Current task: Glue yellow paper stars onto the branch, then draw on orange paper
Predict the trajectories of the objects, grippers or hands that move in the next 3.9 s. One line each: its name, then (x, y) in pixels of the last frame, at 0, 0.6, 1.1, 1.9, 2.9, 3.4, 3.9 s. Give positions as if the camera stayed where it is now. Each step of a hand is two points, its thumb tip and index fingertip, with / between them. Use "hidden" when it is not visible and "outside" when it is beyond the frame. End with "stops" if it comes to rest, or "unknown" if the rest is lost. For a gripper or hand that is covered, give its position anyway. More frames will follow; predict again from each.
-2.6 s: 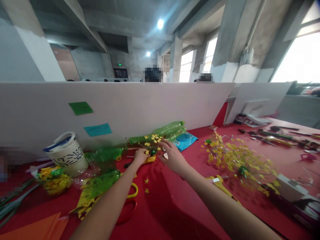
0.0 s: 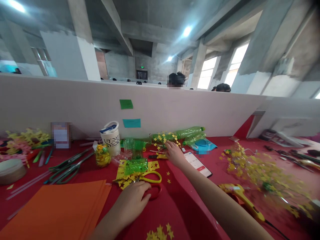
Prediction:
cut green plastic bottle piece: (136, 166) (136, 166) (136, 166) (138, 158) (120, 181) (104, 164) (108, 164)
yellow paper scraps with star holes: (127, 177) (127, 177) (127, 177) (126, 185) (130, 191) (133, 178) (133, 179)
left hand: (149, 194)/(153, 192) (139, 192)/(138, 197) (118, 192)/(121, 187) (124, 191)/(124, 182) (122, 185)/(122, 179) (110, 174)/(98, 166) (112, 174)/(103, 163)
right hand: (167, 152)/(164, 144) (182, 167)/(179, 164) (159, 199)/(157, 198) (143, 169)/(147, 156) (130, 193)/(125, 183) (150, 186)/(147, 183) (148, 183)/(145, 179)

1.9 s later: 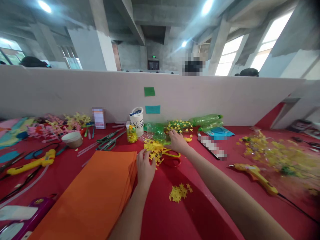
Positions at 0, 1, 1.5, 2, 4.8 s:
stack of orange and pink paper: (93, 193) (93, 193) (93, 193) (93, 193) outside
cut green plastic bottle piece: (161, 136) (150, 150) (136, 138) (137, 139) hidden
left hand: (153, 157)/(153, 151) (153, 152)/(150, 149) (141, 145)/(133, 139) (142, 146)/(134, 138) (154, 188)/(154, 174)
right hand: (166, 145)/(168, 135) (159, 158)/(155, 151) (172, 157)/(169, 155) (170, 155)/(168, 152) (252, 187)/(239, 168)

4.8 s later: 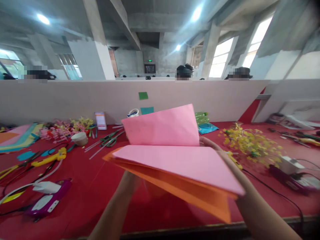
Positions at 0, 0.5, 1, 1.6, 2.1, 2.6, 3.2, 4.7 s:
stack of orange and pink paper: (175, 163) (200, 146) (207, 170) (197, 185) (201, 181) (213, 185) (193, 181) (128, 135)
pile of yellow paper stars: (169, 172) (169, 172) (169, 172) (169, 172) (169, 172) (169, 172) hidden (181, 146)
left hand: (143, 159)/(145, 154) (185, 150)/(184, 143) (186, 163)/(184, 159) (194, 165)/(193, 166) (161, 164)/(163, 156) (185, 184)/(188, 179) (159, 173)/(159, 172) (129, 149)/(129, 145)
right hand: (199, 151)/(195, 143) (223, 143)/(218, 138) (224, 160)/(221, 155) (245, 149)/(250, 126) (239, 160)/(233, 157) unknown

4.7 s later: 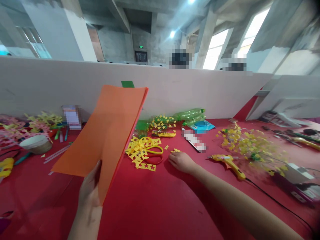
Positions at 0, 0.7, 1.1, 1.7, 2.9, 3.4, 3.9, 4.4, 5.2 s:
stack of orange and pink paper: (107, 139) (120, 141) (145, 165) (152, 174) (176, 189) stops
yellow paper scraps with star holes: (138, 150) (144, 147) (141, 145) (138, 144) stops
left hand: (104, 163)/(105, 157) (110, 165)/(113, 159) (119, 172)/(120, 168) unknown
right hand: (171, 156)/(172, 157) (153, 150)/(152, 148) unknown

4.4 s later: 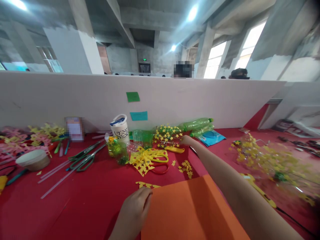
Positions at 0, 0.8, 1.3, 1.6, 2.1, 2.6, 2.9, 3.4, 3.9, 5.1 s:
yellow utility knife: (174, 149) (174, 149) (181, 152) (195, 161) (179, 183) (182, 174) (187, 163) (186, 167) (185, 168) (183, 169)
pink pencil: hidden (163, 179) (160, 202) (167, 208) (175, 223) (170, 196) (170, 187) (172, 187) hidden hidden
left hand: (150, 195)/(155, 198) (166, 178)/(170, 175) (165, 176)/(169, 172) (174, 178)/(174, 177) (179, 182)/(181, 181) (170, 164)/(173, 168) (182, 163)/(179, 163) (183, 165)/(183, 168) (182, 167)/(183, 170) (179, 166)/(175, 175)

